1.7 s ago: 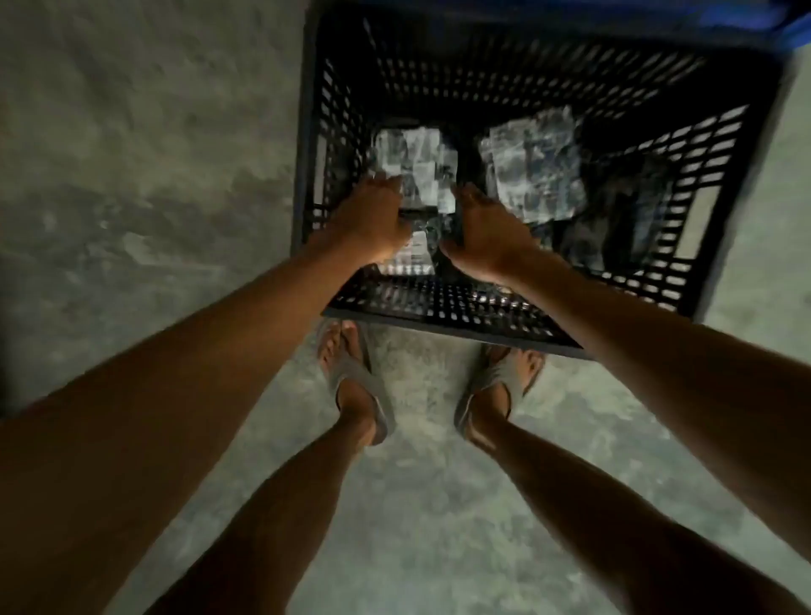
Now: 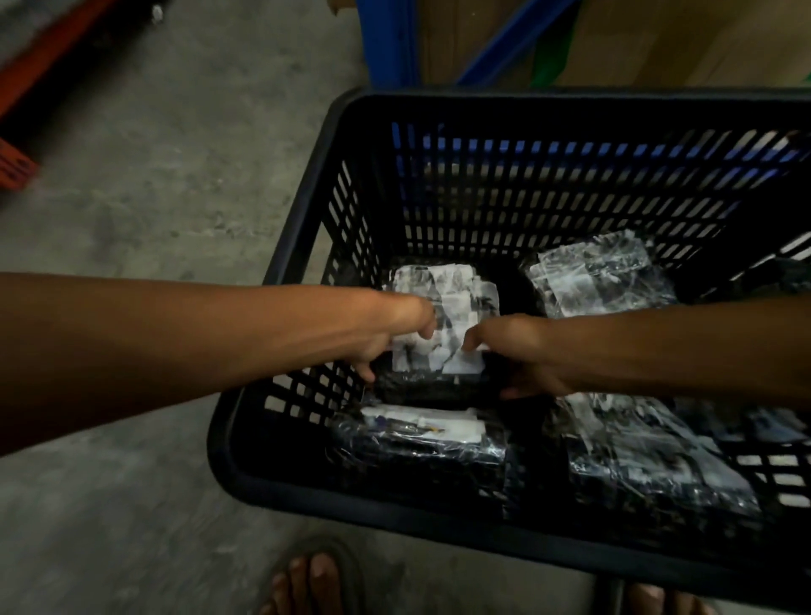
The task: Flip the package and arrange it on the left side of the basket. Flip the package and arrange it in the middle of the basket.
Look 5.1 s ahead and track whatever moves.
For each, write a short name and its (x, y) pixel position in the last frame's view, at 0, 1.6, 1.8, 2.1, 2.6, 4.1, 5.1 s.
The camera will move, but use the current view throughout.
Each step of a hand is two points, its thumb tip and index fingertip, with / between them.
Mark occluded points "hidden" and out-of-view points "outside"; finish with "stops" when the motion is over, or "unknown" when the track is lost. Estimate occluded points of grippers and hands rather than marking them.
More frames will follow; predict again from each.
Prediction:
black wrapped package with white label: (437, 323) (444, 321) (445, 320) (437, 360) stops
black wrapped package with barcode label: (599, 285) (599, 285) (599, 285) (594, 305) (601, 290) (439, 286) hidden
black wrapped package with blue-marked label: (422, 444) (422, 444) (422, 444) (422, 444) (422, 444) (429, 436) (507, 310)
left hand: (428, 333)/(403, 312) (433, 283)/(425, 277) (436, 287)/(431, 284) (557, 359)/(581, 270) (555, 344)/(590, 264) (366, 436)/(410, 381) (470, 240)/(469, 268)
right hand: (456, 345)/(463, 349) (451, 324)/(486, 275) (506, 302)/(495, 306) (659, 352)/(597, 284) (669, 334)/(618, 258) (481, 434)/(454, 354) (539, 250)/(526, 290)

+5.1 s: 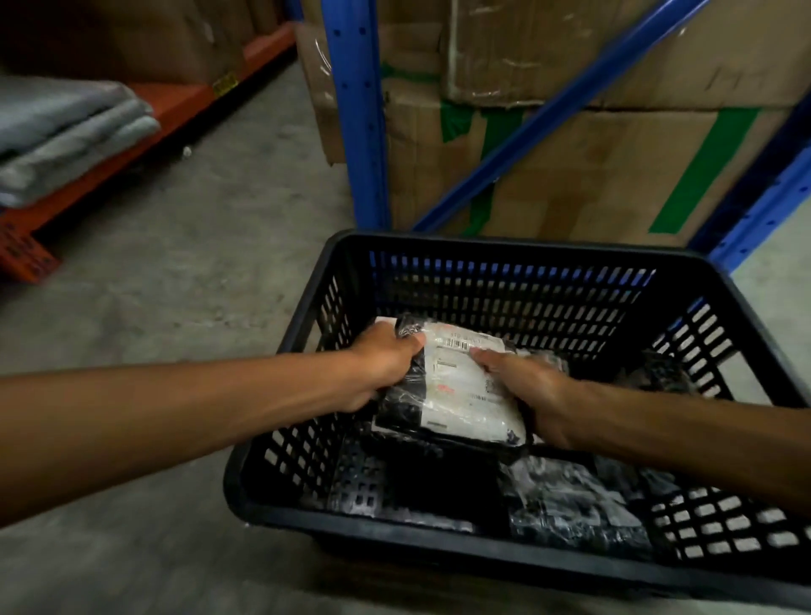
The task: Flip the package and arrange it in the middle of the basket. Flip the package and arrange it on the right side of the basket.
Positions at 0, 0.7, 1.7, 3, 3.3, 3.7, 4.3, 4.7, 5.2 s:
black wrapped package with blue-marked label: (454, 387) (409, 352) stops
black wrapped package with white label: (542, 364) (542, 364) (583, 366) (561, 368) (574, 372) (591, 397) stops
black wrapped package with stained label: (570, 510) (570, 510) (570, 510) (570, 510) (570, 510) (558, 502) (572, 478) (562, 367) (526, 376)
left hand: (422, 333)/(423, 354) (390, 330)/(389, 314) (505, 432)/(509, 373) (491, 357)/(466, 359) (501, 372)/(481, 360) (482, 538)/(509, 447) (506, 438)/(502, 455) (501, 312)/(479, 324) (496, 351)/(479, 366)
right hand: (471, 341)/(468, 371) (468, 322)/(476, 321) (577, 415)/(549, 373) (524, 368)/(571, 350) (551, 377)/(576, 324) (613, 491)/(565, 460) (668, 466)/(616, 443) (588, 314)/(577, 332) (539, 361)/(588, 346)

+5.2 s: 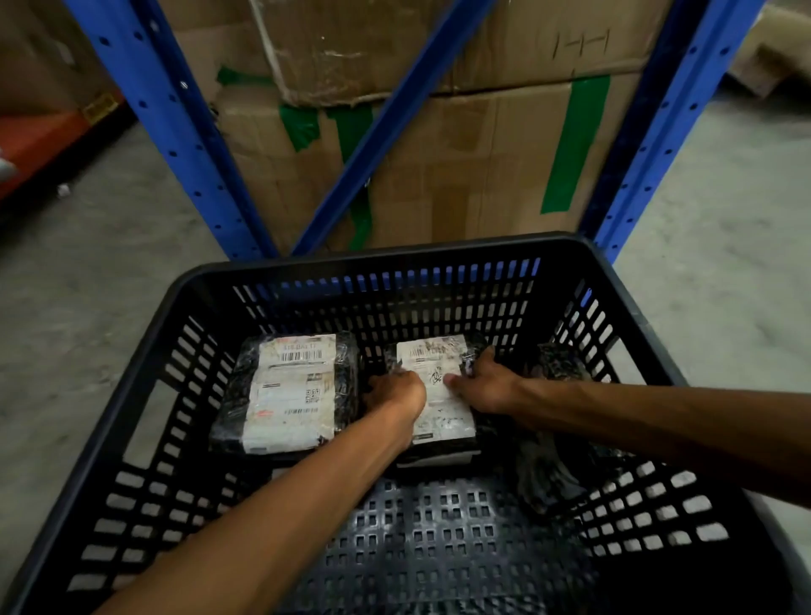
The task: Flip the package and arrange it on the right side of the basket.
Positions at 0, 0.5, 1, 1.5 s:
black wrapped package with QR label: (564, 437) (564, 437) (552, 428) (475, 394)
left hand: (399, 369)/(390, 385) (522, 497)/(512, 489) (591, 496)/(557, 456) (371, 312)/(419, 327)
right hand: (444, 373)/(496, 344) (559, 405)/(521, 374) (591, 474)/(561, 444) (489, 267)/(472, 321)

